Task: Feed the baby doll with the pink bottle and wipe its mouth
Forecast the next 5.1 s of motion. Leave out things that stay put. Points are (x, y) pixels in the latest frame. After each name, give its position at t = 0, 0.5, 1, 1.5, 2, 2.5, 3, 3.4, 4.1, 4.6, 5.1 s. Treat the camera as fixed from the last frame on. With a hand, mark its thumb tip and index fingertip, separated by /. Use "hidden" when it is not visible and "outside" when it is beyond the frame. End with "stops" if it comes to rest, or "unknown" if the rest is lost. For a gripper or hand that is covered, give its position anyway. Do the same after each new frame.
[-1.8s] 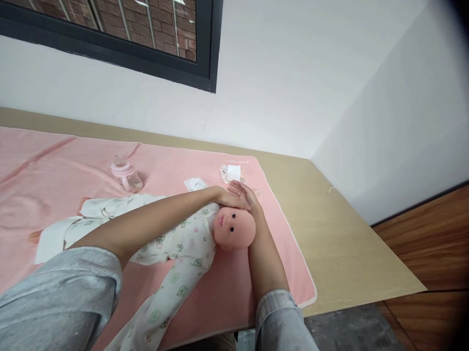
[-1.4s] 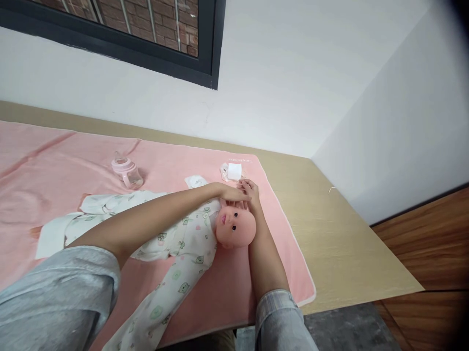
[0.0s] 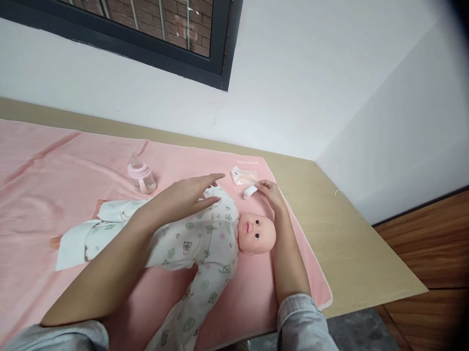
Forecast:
white folded wipe: (251, 190) (245, 202) (239, 207) (239, 215) (235, 225) (241, 237) (240, 236) (238, 233) (244, 220) (245, 219) (246, 224)
left hand: (219, 197)/(224, 177) (230, 196)/(233, 182) (234, 213)/(232, 214) (240, 213)/(242, 215) (240, 219)/(232, 221) (241, 229)/(240, 233) (236, 227)/(236, 235) (234, 224)/(236, 230) (239, 219)/(247, 222) (240, 218)/(250, 221) (240, 220)/(251, 223)
right hand: (256, 184)/(256, 185) (249, 198)/(246, 190) (245, 199)/(241, 184) (235, 204)/(232, 176) (261, 187)/(257, 174) (252, 192)/(250, 187) stops

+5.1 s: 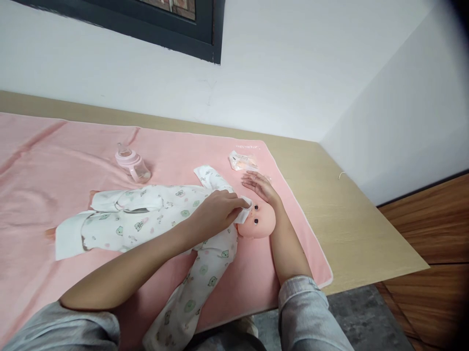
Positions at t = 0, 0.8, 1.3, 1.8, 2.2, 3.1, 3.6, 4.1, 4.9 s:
white folded wipe: (243, 210) (239, 218) (241, 218) (239, 213) (241, 208) (245, 209) (226, 182) (214, 175) (250, 180)
left hand: (237, 207)/(248, 209) (234, 213)/(247, 215) (237, 214)/(239, 222) (234, 210)/(237, 215) (235, 206)/(241, 209) (238, 208)/(248, 210) (223, 188)/(229, 191) (207, 179)/(216, 182) (159, 151)/(164, 146)
right hand: (251, 177)/(248, 173) (251, 177)/(248, 173) (251, 177)/(248, 173) (251, 177)/(248, 173) (250, 177)/(248, 173) (250, 177)/(248, 174) (252, 178)/(249, 173) (248, 182)/(240, 183) (256, 174)/(255, 173)

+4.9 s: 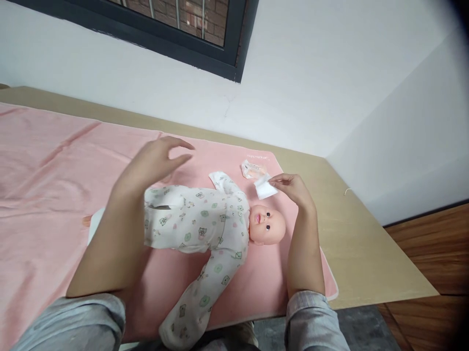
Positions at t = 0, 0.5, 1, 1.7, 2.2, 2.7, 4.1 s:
white folded wipe: (265, 187) (256, 160) (256, 169) stops
pink baby bottle: (159, 165) (159, 165) (159, 165) (160, 164) (201, 159) (240, 183) (285, 185)
clear bottle cap: (279, 187) (279, 187) (279, 187) (276, 189) (277, 186) (285, 173) (296, 177)
left hand: (192, 155)/(194, 151) (136, 152)/(137, 144) (152, 167)/(151, 149) (161, 163)/(156, 152) (204, 165)/(200, 142) (238, 195)/(243, 166) (256, 290)/(244, 286)
right hand: (270, 183)/(269, 182) (263, 169)/(262, 159) (280, 177)/(278, 173) (273, 189)/(279, 181) (275, 186)/(282, 175) (278, 186)/(294, 153) (283, 179)/(307, 168)

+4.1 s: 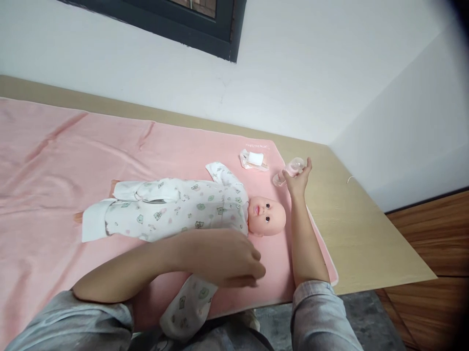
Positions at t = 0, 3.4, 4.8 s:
pink baby bottle: (285, 175) (286, 177) (232, 179)
clear bottle cap: (297, 166) (295, 168) (252, 161)
left hand: (254, 284)/(241, 281) (197, 242)/(205, 233) (229, 191)/(242, 161)
right hand: (283, 169)/(309, 156) (281, 177)/(305, 169) (224, 191)/(239, 158)

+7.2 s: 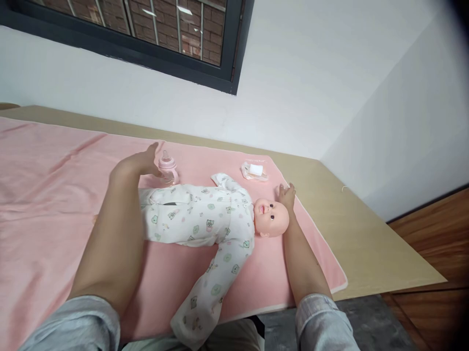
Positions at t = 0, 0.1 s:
left hand: (163, 172)/(155, 140) (162, 167)/(148, 131)

